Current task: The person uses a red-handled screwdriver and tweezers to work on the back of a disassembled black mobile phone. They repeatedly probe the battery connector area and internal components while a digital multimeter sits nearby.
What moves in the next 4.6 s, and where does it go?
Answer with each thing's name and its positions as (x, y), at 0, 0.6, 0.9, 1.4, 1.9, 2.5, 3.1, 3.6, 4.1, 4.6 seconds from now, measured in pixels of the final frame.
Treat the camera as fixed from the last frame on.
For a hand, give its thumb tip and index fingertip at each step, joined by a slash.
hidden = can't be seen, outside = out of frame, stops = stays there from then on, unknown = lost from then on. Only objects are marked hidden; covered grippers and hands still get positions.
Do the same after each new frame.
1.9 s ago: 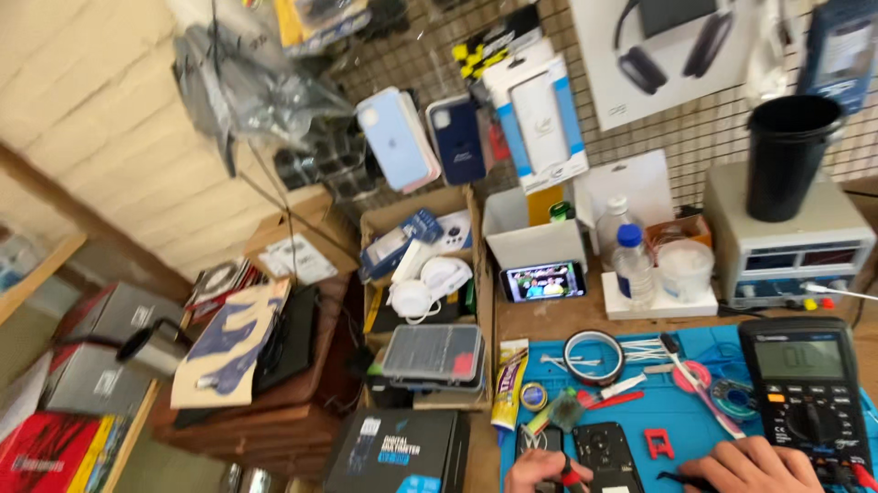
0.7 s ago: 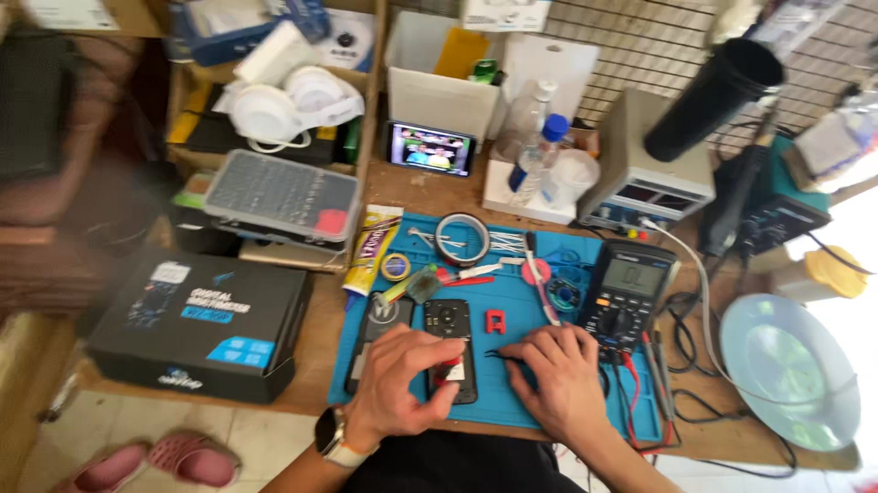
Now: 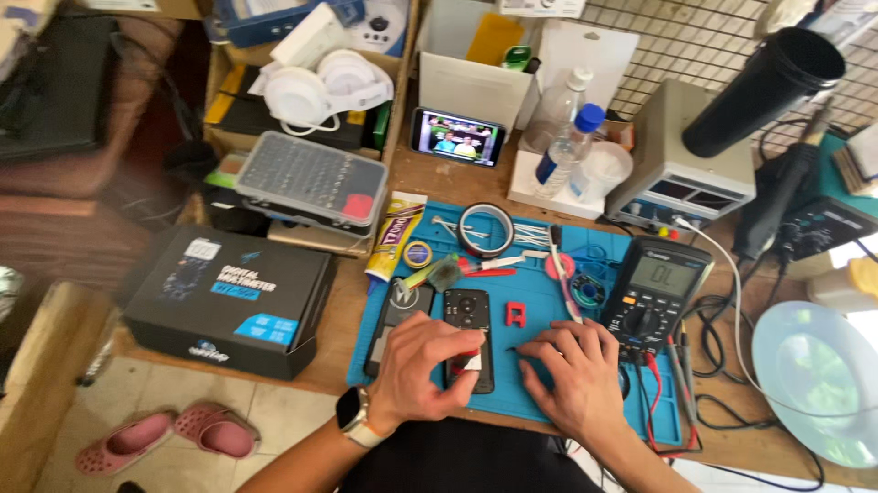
red-handled screwdriver: (461, 362) (467, 362) (466, 355) (456, 343) (452, 342) (430, 339) (434, 339) (434, 340) (433, 347) (455, 350)
left hand: (472, 363)/(479, 335) (480, 369)/(483, 342) (474, 361)/(479, 336) (459, 352)/(462, 334) (447, 347)/(449, 338) (436, 349)/(427, 340) (443, 349)/(429, 333) (440, 351)/(428, 336) (441, 355)/(430, 357) (467, 366)/(459, 351)
right hand: (521, 366)/(524, 354) (514, 371)/(517, 355) (516, 362)/(520, 346) (516, 352)/(520, 343) (521, 342)/(523, 340) stops

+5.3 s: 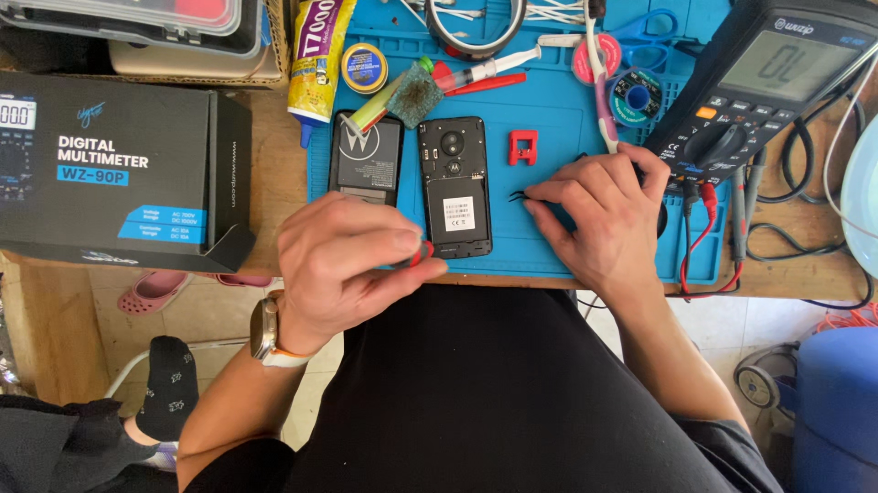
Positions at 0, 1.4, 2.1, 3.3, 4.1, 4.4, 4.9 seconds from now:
red-handled screwdriver: (418, 253) (389, 246) hidden hidden (434, 244) (433, 242) (475, 230)
left hand: (442, 264)/(411, 242) (423, 253)/(377, 224) (434, 259)/(455, 247) (347, 232)/(360, 243) (343, 223)/(358, 237) stops
right hand: (525, 193)/(536, 195) (527, 192)/(536, 195) (527, 192)/(536, 195) (446, 236)/(427, 237) (449, 254)/(420, 223) (450, 266)/(424, 231) (465, 222)/(462, 224)

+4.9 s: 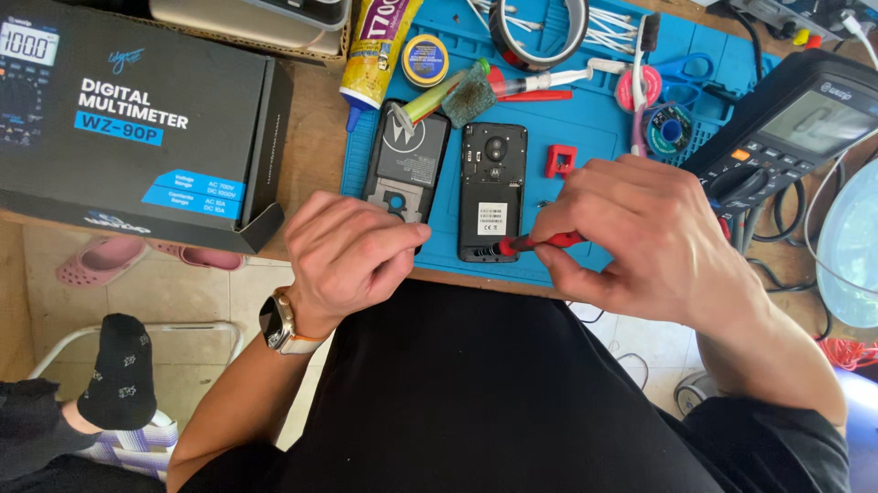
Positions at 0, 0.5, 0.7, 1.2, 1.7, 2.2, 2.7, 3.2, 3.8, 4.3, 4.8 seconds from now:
red-handled screwdriver: (540, 241) (541, 235) (561, 239) (626, 254) (643, 276) (669, 265) (622, 240) stops
left hand: (407, 215)/(423, 231) (418, 217)/(430, 230) (450, 229)/(452, 234) (479, 239)/(453, 257) (468, 257)/(469, 244) (465, 251)/(468, 240) (480, 245)/(489, 233) (463, 242)/(475, 230) (462, 254)/(483, 228) (497, 235)/(488, 236) (520, 223)/(510, 230)
right hand: (540, 232)/(539, 234) (540, 232)/(546, 234) (559, 236)/(565, 238) (631, 264)/(643, 254) (620, 279)/(633, 268) (611, 256)/(622, 244) (607, 227)/(617, 219) (600, 221)/(607, 214) (550, 267)/(553, 249) (551, 252)/(556, 234) (597, 231)/(605, 214)

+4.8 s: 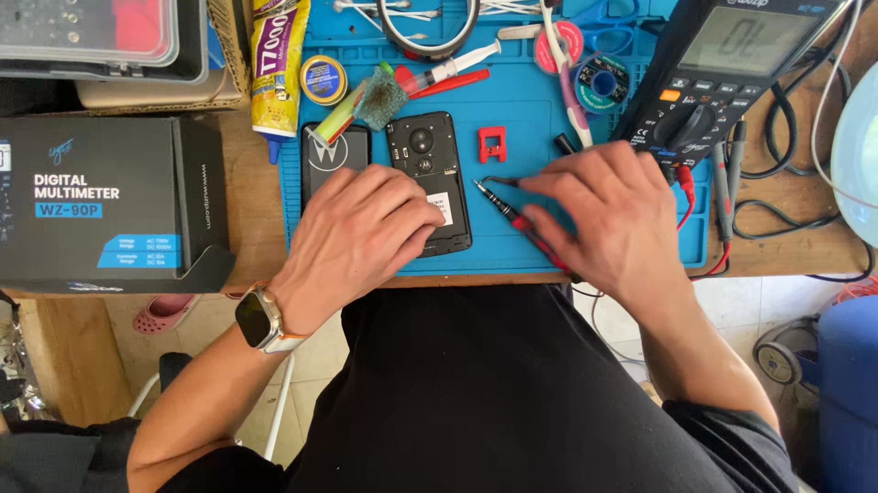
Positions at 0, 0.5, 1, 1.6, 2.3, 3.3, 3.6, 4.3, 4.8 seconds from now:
black curved tweezers: (510, 182) (520, 183) (520, 223) (515, 223) stops
left hand: (434, 215)/(425, 224) (418, 274)/(422, 268) (423, 259)/(417, 259) (427, 254)/(417, 256) stops
right hand: (523, 206)/(528, 186) (540, 189)/(551, 190) (511, 225)/(515, 214) (500, 221)/(505, 211) (500, 220)/(504, 212) stops

